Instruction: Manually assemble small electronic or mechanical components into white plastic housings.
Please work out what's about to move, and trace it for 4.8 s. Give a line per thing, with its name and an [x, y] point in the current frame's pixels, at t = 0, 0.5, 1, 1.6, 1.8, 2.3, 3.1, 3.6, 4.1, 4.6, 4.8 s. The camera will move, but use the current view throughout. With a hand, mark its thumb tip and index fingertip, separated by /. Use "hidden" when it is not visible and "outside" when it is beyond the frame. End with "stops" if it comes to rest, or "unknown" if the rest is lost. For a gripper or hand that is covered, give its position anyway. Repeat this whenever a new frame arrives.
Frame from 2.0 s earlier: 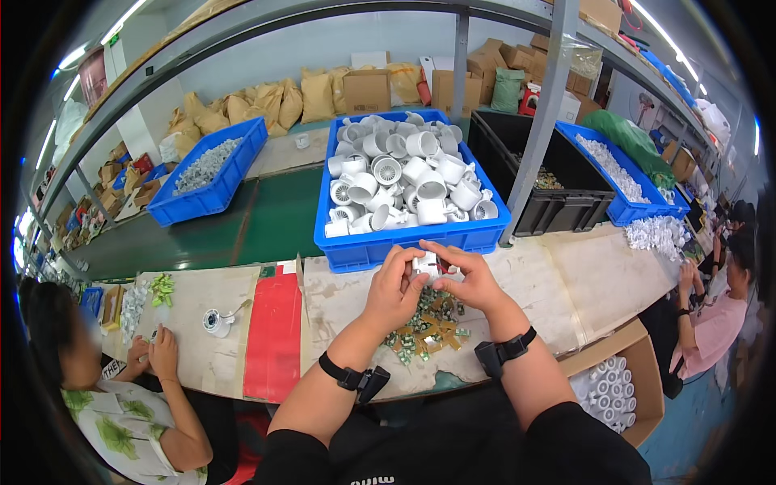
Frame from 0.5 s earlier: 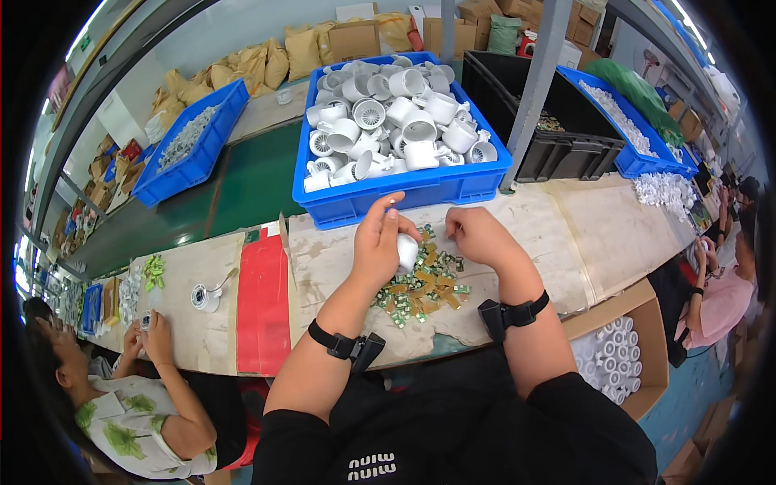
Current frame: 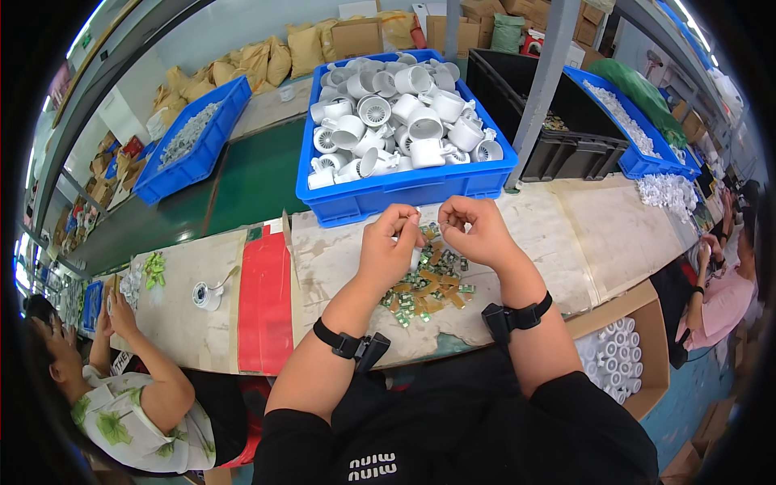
white plastic fan housing: [413, 256] [416, 263] [401, 244] [398, 246] [398, 246] [411, 261] [275, 291] [222, 301] [217, 295] stops
white plastic fan housing: hidden hidden hidden hidden hidden hidden hidden hidden [323, 184] [402, 217] [406, 218]
small green circuit board: hidden [441, 218] [429, 226] [424, 230] [424, 229] [421, 232] hidden hidden [218, 278] stops
left hand: [413, 217]/[415, 215] [422, 231]/[425, 235] [423, 230]/[422, 229] [421, 230]/[420, 232] [420, 230]/[419, 231] [420, 233]/[417, 237] [294, 251]/[289, 249] [277, 284]/[255, 273] [338, 177]/[336, 176] [402, 228]/[396, 216] [409, 227]/[402, 211]
right hand: [444, 229]/[443, 225] [440, 220]/[438, 214] [434, 223]/[438, 224] [433, 224]/[433, 225] [433, 223]/[429, 226] [431, 227]/[427, 236] [422, 231]/[425, 234] [408, 250]/[410, 252] [404, 243]/[407, 243] [411, 232]/[408, 200] [412, 237]/[412, 201]

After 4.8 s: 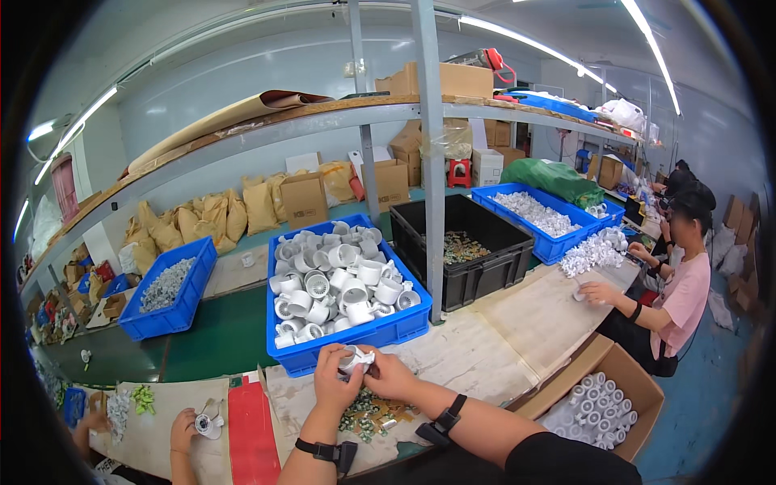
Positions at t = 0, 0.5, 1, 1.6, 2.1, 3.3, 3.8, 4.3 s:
white plastic fan housing: [355, 361] [337, 353] [346, 371] [349, 373] [354, 375] [364, 383] [365, 385] [358, 379]
white motor insert with wires: [580, 295] [580, 295] [489, 332] [325, 371] [324, 377] hidden hidden hidden
left hand: [359, 367]/[350, 357] [348, 357]/[320, 340] [355, 366]/[351, 352] [350, 352]/[363, 354] [353, 354]/[365, 364] [352, 355]/[357, 352] [367, 362]/[368, 360] [374, 370]/[374, 367]
right hand: [364, 375]/[359, 347] [426, 334]/[416, 321] [572, 304]/[573, 295] [382, 367]/[378, 341] [380, 387]/[367, 358] [402, 382]/[400, 378] [399, 371]/[400, 364] [384, 367]/[383, 365]

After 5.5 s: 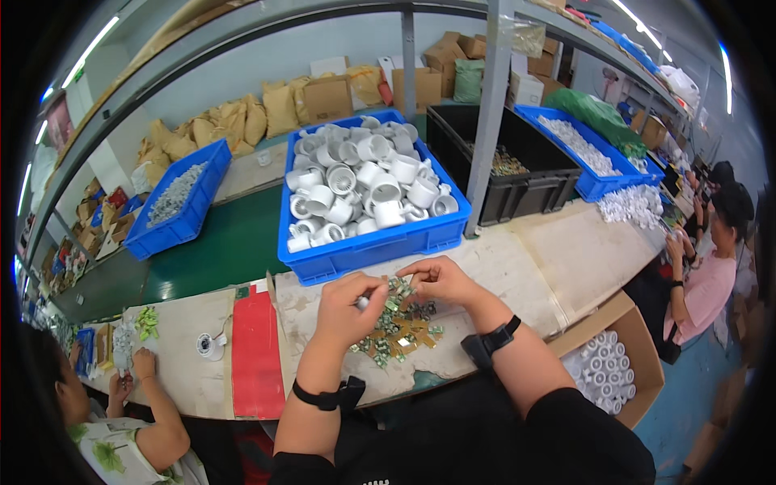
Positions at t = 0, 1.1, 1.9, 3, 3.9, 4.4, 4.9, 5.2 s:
white plastic fan housing: [364, 302] [219, 319] stops
white plastic fan housing: hidden [376, 182] [372, 270] [367, 276] [371, 278] [369, 278] [378, 283] [378, 288]
white motor insert with wires: hidden hidden hidden hidden [617, 232] [617, 232] [608, 222] [594, 212]
small green circuit board: [395, 286] [252, 306] stops
left hand: [385, 292]/[382, 296] [388, 192]/[365, 173] [381, 283]/[364, 254] [378, 280]/[364, 264] [379, 287]/[369, 267] [376, 285]/[365, 267] [381, 293]/[374, 269] [386, 298]/[380, 272]
right hand: [409, 282]/[403, 283] [415, 258]/[421, 264] [415, 265]/[421, 268] [410, 272]/[416, 274] [410, 274]/[415, 276] [521, 224]/[517, 212] [596, 234]/[617, 213] [595, 228]/[604, 206]

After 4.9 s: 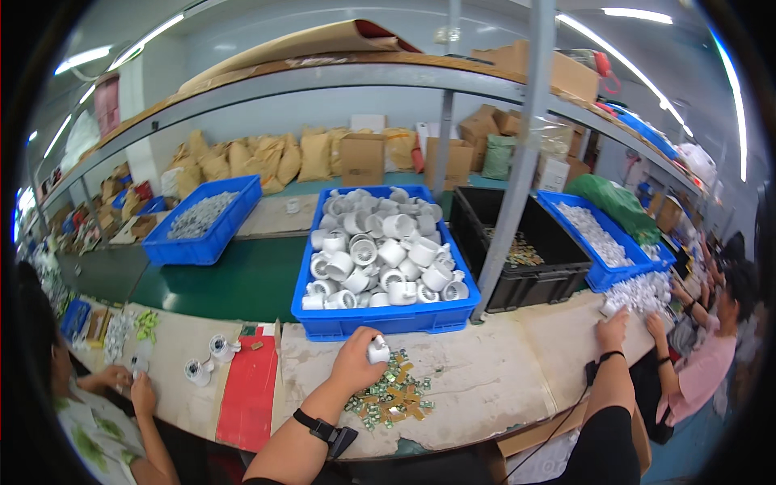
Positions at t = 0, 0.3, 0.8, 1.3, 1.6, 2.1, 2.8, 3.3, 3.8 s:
white plastic fan housing: [378, 352] [376, 356] [379, 345] [373, 354] [379, 353] [390, 358] [374, 377] [380, 377] [381, 368]
white motor insert with wires: [607, 312] [595, 301] [499, 308] [366, 369] [366, 365] [373, 360] hidden hidden hidden
left hand: [379, 362]/[376, 339] [384, 367]/[382, 342] [387, 358]/[380, 330] [385, 357]/[387, 330] [393, 362]/[388, 334] [400, 368]/[402, 333] [382, 339]/[391, 338] [389, 343]/[394, 343] [397, 358]/[397, 355]
right hand: [596, 322]/[618, 301] [595, 316]/[607, 294] [502, 307]/[501, 296] [398, 370]/[394, 345] [401, 361]/[401, 333] [409, 363]/[404, 338] [413, 370]/[408, 365] [413, 349]/[413, 347] [409, 346]/[411, 351]

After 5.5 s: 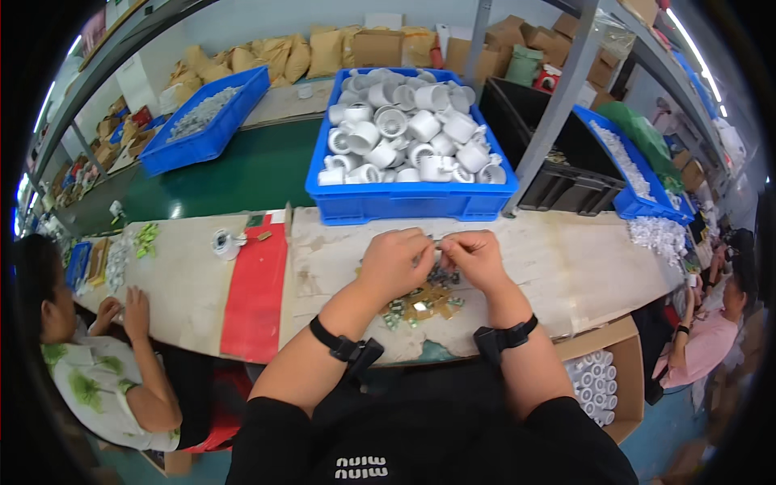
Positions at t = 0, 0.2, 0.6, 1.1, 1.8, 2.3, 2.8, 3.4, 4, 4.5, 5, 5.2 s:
white plastic fan housing: hidden [421, 266] [204, 272] [210, 273] [210, 273] [210, 273] [210, 273] [210, 273] [210, 273] [210, 273] hidden hidden
white plastic fan housing: hidden hidden hidden [409, 155] [405, 227] [414, 251] [414, 250] [401, 267] [404, 257] stops
white motor insert with wires: hidden hidden [642, 264] [642, 264] [499, 209] [420, 248] [425, 247] hidden hidden hidden hidden hidden
small green circuit board: [436, 245] [445, 253] hidden hidden [247, 271] [247, 271] [247, 271] [247, 271] [247, 271] [247, 271] hidden hidden
left hand: [431, 250]/[429, 252] [427, 257]/[425, 257] [250, 283]/[229, 258] [408, 175]/[408, 147] [399, 229]/[398, 205] [403, 228]/[413, 243] [404, 226]/[406, 226] [383, 227]/[400, 232] [423, 241]/[422, 240] stops
right hand: [441, 243]/[438, 252] [452, 238]/[445, 249] [430, 236]/[429, 256] [513, 228]/[507, 204] [472, 220]/[486, 192] [417, 274]/[417, 228] [415, 277]/[415, 227] [448, 240]/[440, 223] [444, 232]/[443, 228] [434, 242]/[428, 240] stops

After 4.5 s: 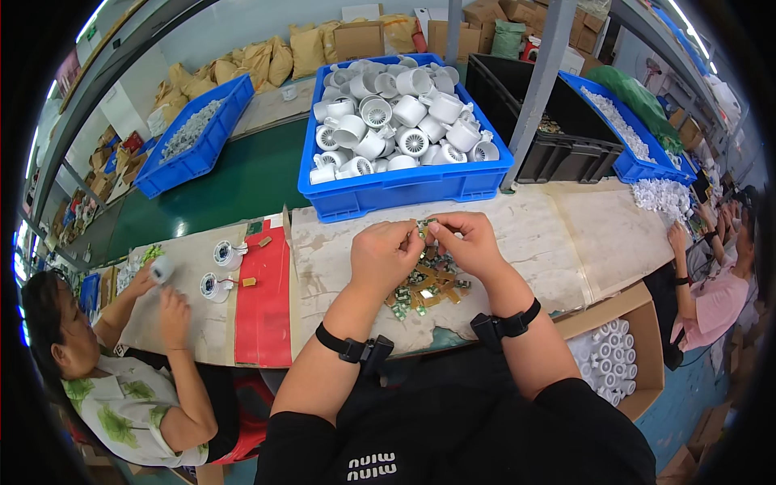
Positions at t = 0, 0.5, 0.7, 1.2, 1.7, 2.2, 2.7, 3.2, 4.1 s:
white plastic fan housing: [399, 248] [398, 248] [399, 249] [298, 268] [226, 281] [234, 298] stops
small green circuit board: [423, 229] [425, 231] [422, 229] hidden hidden hidden [273, 294] stops
left hand: [414, 231]/[412, 229] [418, 230]/[415, 231] [417, 230]/[417, 232] [337, 243]/[335, 242] [268, 273]/[243, 254] [303, 308]/[297, 280] [317, 324]/[315, 305] [316, 324]/[316, 312] [337, 326]/[332, 316]
right hand: [430, 227]/[423, 227] [434, 224]/[424, 231] [429, 227]/[421, 231] [425, 235]/[421, 232] [415, 249]/[413, 245] [607, 269]/[617, 260] [587, 357]/[617, 349] [587, 352]/[613, 335] [592, 357]/[620, 339]

